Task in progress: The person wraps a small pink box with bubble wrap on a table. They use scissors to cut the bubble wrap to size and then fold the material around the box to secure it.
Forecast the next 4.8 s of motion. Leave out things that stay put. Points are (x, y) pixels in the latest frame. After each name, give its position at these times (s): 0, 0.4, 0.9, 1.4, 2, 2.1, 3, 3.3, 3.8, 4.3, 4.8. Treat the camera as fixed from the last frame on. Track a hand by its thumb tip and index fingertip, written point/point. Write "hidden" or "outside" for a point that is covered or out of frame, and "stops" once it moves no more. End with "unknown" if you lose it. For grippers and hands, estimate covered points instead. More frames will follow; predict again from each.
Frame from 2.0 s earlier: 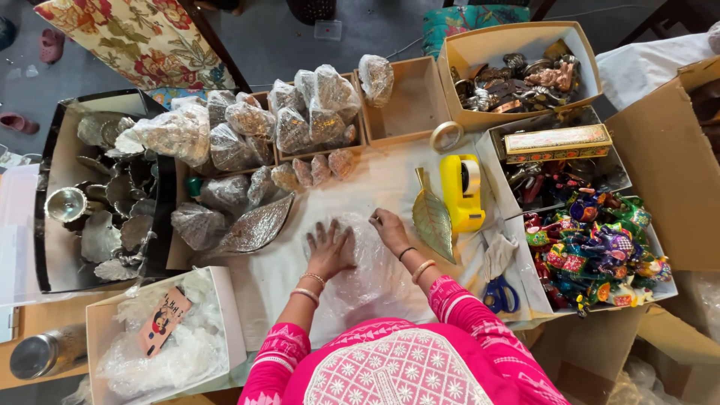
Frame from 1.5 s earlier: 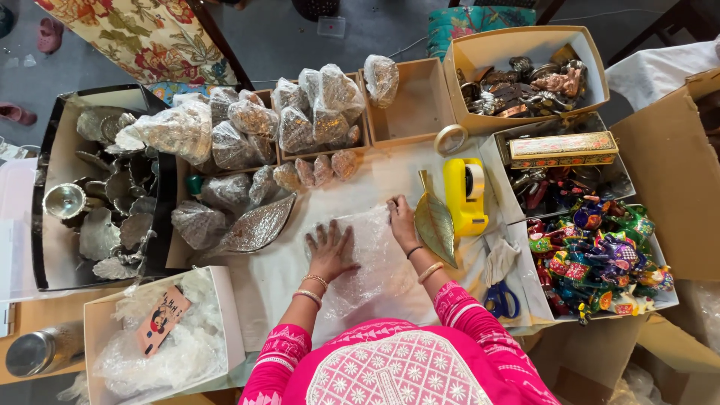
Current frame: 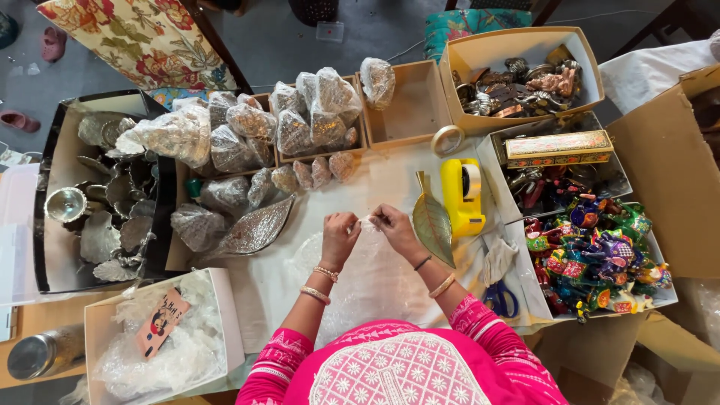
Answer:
clear bubble wrap sheet: (362, 268) (369, 265) (373, 262) (362, 244) (376, 249) (374, 248) (367, 234) (360, 236) (356, 250) stops
left hand: (360, 223)/(356, 225) (367, 221)/(364, 220) (364, 210)/(367, 216) (322, 182)/(323, 187) (359, 252)/(348, 208) (360, 249)/(346, 207) (326, 195)/(330, 189) (366, 249)/(368, 213) (335, 258)/(322, 231) (368, 259)/(353, 233) (346, 247)/(337, 228)
right hand: (370, 218)/(375, 220) (379, 212)/(378, 213) (390, 203)/(388, 205) (392, 223)/(390, 226) (390, 210)/(394, 210) (392, 210)/(395, 209) (401, 190)/(394, 181) (393, 191)/(389, 177) (393, 272)/(393, 236) (377, 243)/(379, 225) (381, 237)/(389, 221)

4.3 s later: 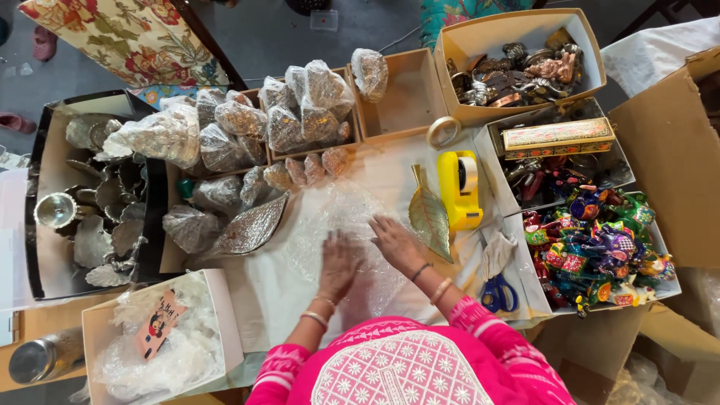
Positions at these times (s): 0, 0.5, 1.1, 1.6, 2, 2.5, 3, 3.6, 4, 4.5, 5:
clear bubble wrap sheet: (351, 247) (351, 248) (353, 241) (347, 243) (345, 245) (350, 255) (369, 244) (370, 246) (370, 249) (351, 234) (351, 234)
green-gold leaf-shaped dish: (429, 217) (429, 217) (429, 217) (429, 217) (429, 217) (429, 217) (429, 217) (429, 217) (429, 217) (433, 219) (425, 243)
left hand: (362, 257)/(346, 232) (339, 246)/(330, 227) (348, 243)/(328, 216) (329, 239)/(318, 215) (319, 255)/(300, 233) (337, 287)/(322, 259) (349, 269)/(346, 251) (358, 275)/(358, 250) (359, 274)/(359, 249) (367, 256)/(367, 243) (354, 269)/(349, 256)
right hand: (371, 241)/(371, 222) (375, 234)/(383, 217) (359, 225)/(369, 194) (360, 222)/(372, 192) (362, 221)/(373, 191) (367, 256)/(365, 230) (455, 253)/(465, 244) (450, 241)/(450, 237) (482, 246)/(484, 242) (449, 239)/(446, 236) (454, 258)/(451, 260)

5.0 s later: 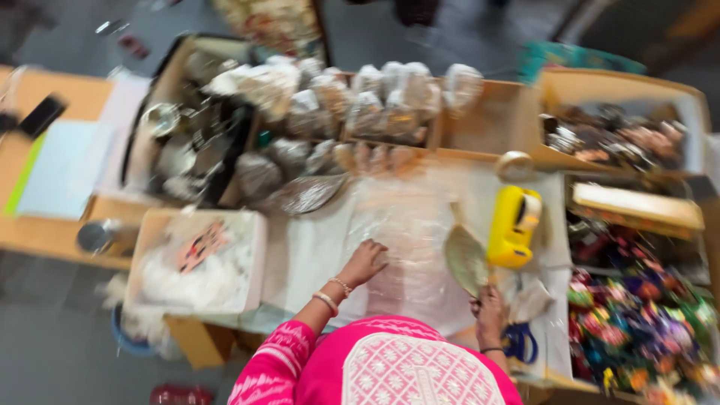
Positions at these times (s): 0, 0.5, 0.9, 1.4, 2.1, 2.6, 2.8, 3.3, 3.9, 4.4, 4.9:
crumpled translucent plastic sheet: hidden hidden hidden hidden (194, 233) (239, 227) (240, 231) (253, 232) (266, 216) (245, 227) (236, 229)
green-gold leaf-shaped dish: (465, 259) (470, 236) (452, 224) (437, 226) stops
left hand: (386, 262)/(384, 248) (308, 255)/(311, 249) (224, 276)/(213, 271) (233, 274)/(230, 280) (200, 221)/(193, 220) (236, 236)/(229, 231) (249, 247)/(234, 237) (247, 252)/(223, 229) (255, 251)/(220, 233) (233, 233)/(232, 236) (248, 250)/(243, 234)
right hand: (485, 286)/(480, 288) (485, 262)/(489, 259) (455, 250)/(460, 237) (367, 236)/(369, 229) (365, 235)/(363, 233) (266, 232)/(256, 219) (250, 240)/(242, 230) (276, 236)/(280, 230) (287, 186)/(286, 191) (285, 219)/(277, 215) (250, 242)/(243, 214)

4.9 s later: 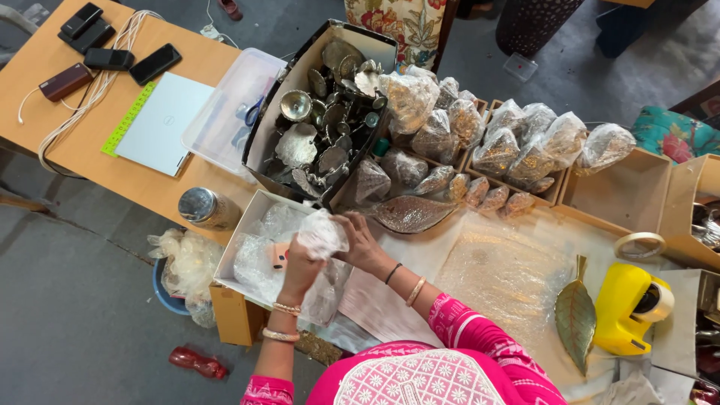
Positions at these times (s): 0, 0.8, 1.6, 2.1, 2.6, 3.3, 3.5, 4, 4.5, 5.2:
crumpled translucent plastic sheet: (322, 234) (357, 234) (377, 227) (368, 223) (381, 239) (388, 237) (386, 239) (395, 233) (397, 230) (404, 235)
left hand: (326, 258)/(326, 241) (344, 254)/(318, 219) (341, 247)/(326, 231) (350, 247)/(341, 220) (343, 248)/(335, 225) (343, 248)/(333, 234) (343, 258)/(326, 230) (302, 234)/(300, 230) (363, 262)/(351, 220) (340, 260)/(334, 227)
right hand: (331, 252)/(334, 222) (379, 235)/(379, 217) (399, 230)/(405, 209) (370, 238)/(384, 194) (387, 235)/(388, 228) (424, 232)/(427, 224) (441, 224)/(438, 222) (476, 210)/(469, 216) (448, 216)/(451, 208) (469, 215)/(469, 214)

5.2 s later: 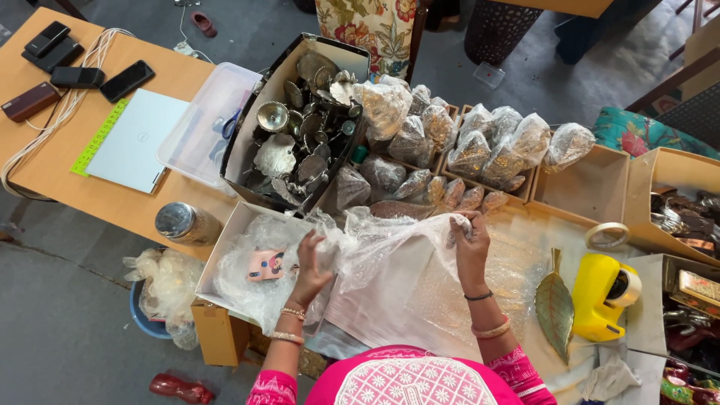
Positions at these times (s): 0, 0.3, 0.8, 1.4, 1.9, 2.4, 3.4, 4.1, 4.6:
crumpled translucent plastic sheet: (391, 242) (395, 243) (450, 258) (497, 298) (499, 312) (506, 334) (514, 321) (507, 320) (501, 305)
left hand: (328, 269)/(321, 236) (348, 262)/(340, 243) (327, 246)/(329, 237) (419, 285)/(409, 242) (446, 277)/(444, 280) (496, 299)/(490, 287) (499, 270)/(490, 277) (468, 302)/(464, 297) (477, 293)/(488, 292)
right hand: (453, 219)/(454, 218) (449, 222)/(452, 220) (544, 229)/(553, 222) (545, 258)/(542, 264) (555, 295)/(558, 302) (539, 291)/(536, 289) (557, 293)/(558, 287) (504, 331)/(519, 312) (479, 318)/(496, 287)

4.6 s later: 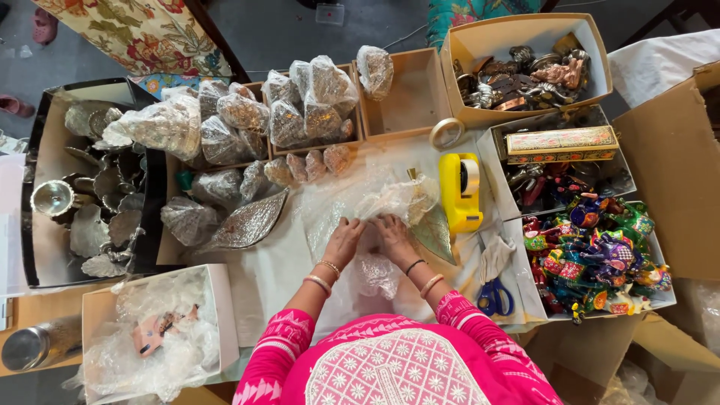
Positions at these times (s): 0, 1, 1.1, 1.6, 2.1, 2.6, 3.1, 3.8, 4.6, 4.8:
crumpled translucent plastic sheet: (380, 231) (365, 234) (365, 235) (356, 239) (360, 239) (357, 238) (362, 232) (384, 222) (351, 226) (345, 215)
left hand: (355, 234)/(364, 227) (320, 222)/(319, 224) (321, 220)/(311, 220) (315, 247)/(303, 234) (328, 208)/(323, 207) (296, 206)/(297, 208) (330, 221)/(316, 205) (329, 234)/(326, 210) (294, 233)/(312, 224) (310, 239)/(303, 228)
right hand: (371, 252)/(368, 219) (374, 250)/(373, 218) (374, 252)/(372, 219) (390, 240)/(394, 226) (397, 226)/(391, 205) (403, 231)/(393, 209) (388, 231)/(374, 207) (438, 217)/(426, 184) (372, 196)/(356, 181) (374, 197)/(377, 171)

